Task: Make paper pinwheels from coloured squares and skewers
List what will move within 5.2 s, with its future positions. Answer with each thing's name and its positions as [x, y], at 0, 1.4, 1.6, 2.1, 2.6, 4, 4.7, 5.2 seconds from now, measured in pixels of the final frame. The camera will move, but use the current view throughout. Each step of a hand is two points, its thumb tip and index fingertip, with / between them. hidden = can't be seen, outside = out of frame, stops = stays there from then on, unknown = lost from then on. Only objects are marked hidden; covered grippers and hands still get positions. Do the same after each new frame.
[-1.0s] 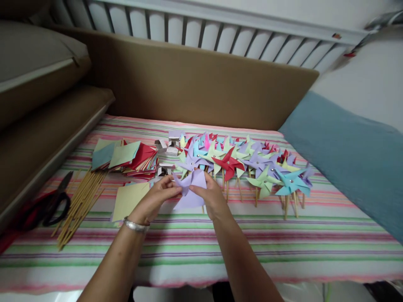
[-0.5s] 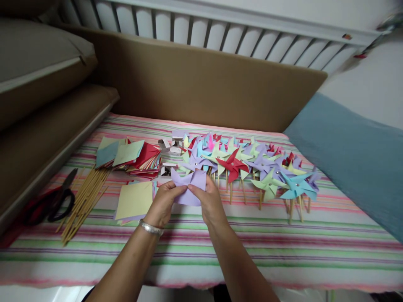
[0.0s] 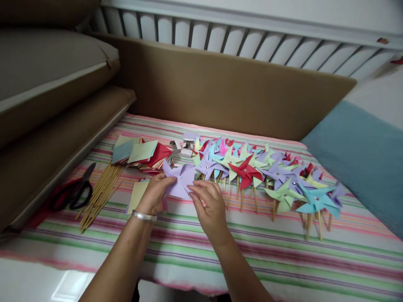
purple paper pinwheel: [180, 180] [191, 187] [191, 187] [192, 187] [199, 202] [190, 184] [177, 178] [184, 181]
left hand: [180, 178]/[178, 175] [193, 190]/[193, 187] [193, 190]/[193, 188] [192, 191]/[193, 190] [197, 204]/[195, 205] [191, 183]/[190, 181] [179, 178]/[178, 175] [184, 181]/[182, 180]
right hand: [195, 193]/[189, 186] [195, 190]/[193, 192] [195, 191]/[194, 192] [196, 191]/[196, 191] [202, 203]/[198, 182] [195, 187]/[200, 176] [192, 194]/[184, 189] [191, 194]/[188, 193]

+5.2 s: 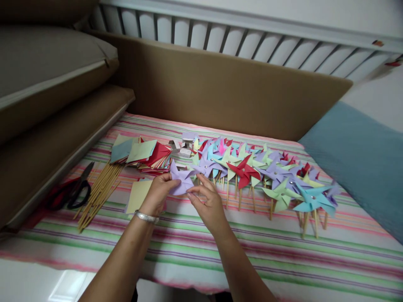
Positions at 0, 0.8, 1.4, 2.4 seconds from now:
purple paper pinwheel: [183, 180] [190, 186] [190, 187] [193, 194]
left hand: [183, 181]/[181, 179] [190, 189]/[190, 189] [189, 191]/[190, 190] [193, 197]/[192, 197]
right hand: [190, 194]/[187, 192] [195, 188]/[193, 189] [194, 189]/[193, 190] [196, 196]/[196, 178]

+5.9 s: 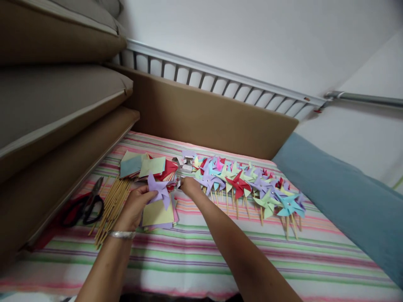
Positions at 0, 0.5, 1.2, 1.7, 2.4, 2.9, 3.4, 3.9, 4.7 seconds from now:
purple paper pinwheel: [159, 190] [158, 190] [165, 194] [166, 192] [169, 194] [169, 195] [170, 195] [178, 195] [196, 191]
small metal pin: hidden hidden [187, 207] [188, 209] [183, 212] [187, 210] [185, 211] [193, 202] [197, 197]
left hand: [161, 192]/[160, 189] [158, 192]/[159, 189] [165, 196]/[165, 193] [166, 194]/[165, 191] [170, 196]/[170, 193] [170, 196]/[169, 194] [170, 196]/[169, 194] [179, 196]/[178, 194] [198, 195]/[197, 192]
right hand: [180, 185]/[182, 183] [181, 183]/[182, 185] [187, 206]/[189, 210] [195, 210]/[190, 209] [187, 212]/[184, 213] [191, 211]/[187, 211] [187, 214]/[183, 213] [196, 202]/[193, 201] [199, 197]/[197, 196]

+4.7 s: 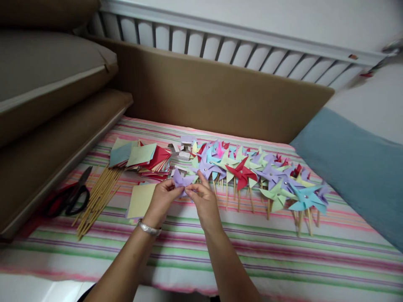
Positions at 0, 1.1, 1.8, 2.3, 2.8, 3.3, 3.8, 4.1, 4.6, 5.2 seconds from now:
purple paper pinwheel: [184, 183] [184, 185] [185, 185] [185, 186] [187, 186] [186, 188] [187, 189] [186, 189] [184, 188] [181, 191]
left hand: [186, 188]/[186, 184] [186, 189]/[185, 190] [186, 189]/[185, 189] [186, 189]/[184, 189] [187, 190]/[186, 189] [187, 190]/[183, 192] [187, 191]/[183, 193] [187, 191]/[183, 194] [185, 190]/[186, 185] [184, 192]/[185, 187]

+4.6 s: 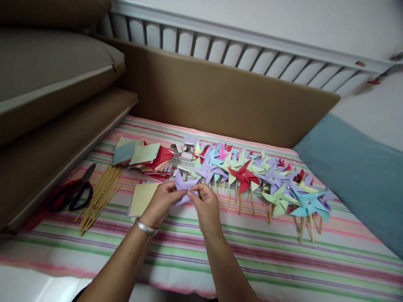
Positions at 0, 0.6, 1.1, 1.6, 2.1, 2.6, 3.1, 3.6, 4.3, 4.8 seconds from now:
purple paper pinwheel: [186, 188] [183, 191] [192, 192] [184, 198] [193, 208] [204, 197] [201, 197] [202, 197] [197, 196] [194, 203]
wooden skewer: hidden hidden hidden hidden [163, 180] [171, 178] [170, 182] [175, 191] [180, 194] [184, 196]
left hand: [188, 190]/[188, 186] [187, 193]/[188, 187] [142, 185]/[144, 180] [116, 192]/[117, 192] [152, 173]/[150, 164] [157, 173]/[156, 168] [159, 175]/[157, 161] [184, 190]/[190, 184] [188, 191]/[193, 188] [188, 194]/[192, 194]
right hand: [188, 191]/[192, 190] [186, 193]/[187, 188] [195, 192]/[196, 184] [188, 197]/[186, 190] [195, 204]/[193, 199] [206, 197]/[206, 189] [204, 197]/[202, 190] [205, 197]/[204, 190] [198, 197]/[199, 193] [196, 201]/[193, 201]

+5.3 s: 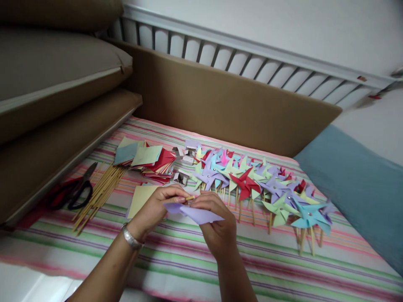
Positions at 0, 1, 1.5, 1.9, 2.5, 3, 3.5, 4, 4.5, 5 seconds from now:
purple paper pinwheel: [192, 213] [193, 212] [193, 213] [193, 212] [192, 207] [191, 202] [190, 200] [189, 201] [191, 201] [170, 172]
small metal pin: hidden [190, 204] [190, 204] [191, 204] hidden hidden hidden hidden hidden [170, 172]
wooden skewer: [184, 200] [187, 201] [187, 201] [187, 201] [188, 200] hidden hidden hidden [175, 217] [172, 196]
left hand: [187, 199]/[191, 200] [187, 199]/[191, 203] [186, 200]/[191, 202] [186, 200]/[192, 203] [186, 199]/[191, 204] [187, 199]/[189, 206] [187, 198]/[187, 203] [187, 200]/[186, 204] [185, 209]/[183, 212] [173, 186]/[172, 186]
right hand: [195, 210]/[190, 209] [193, 210]/[192, 210] [195, 211]/[192, 210] [195, 211]/[192, 210] [194, 205]/[197, 205] [193, 202]/[196, 195] [192, 202]/[192, 196] [191, 201]/[191, 196] [195, 198]/[195, 189] [175, 207]/[172, 208]

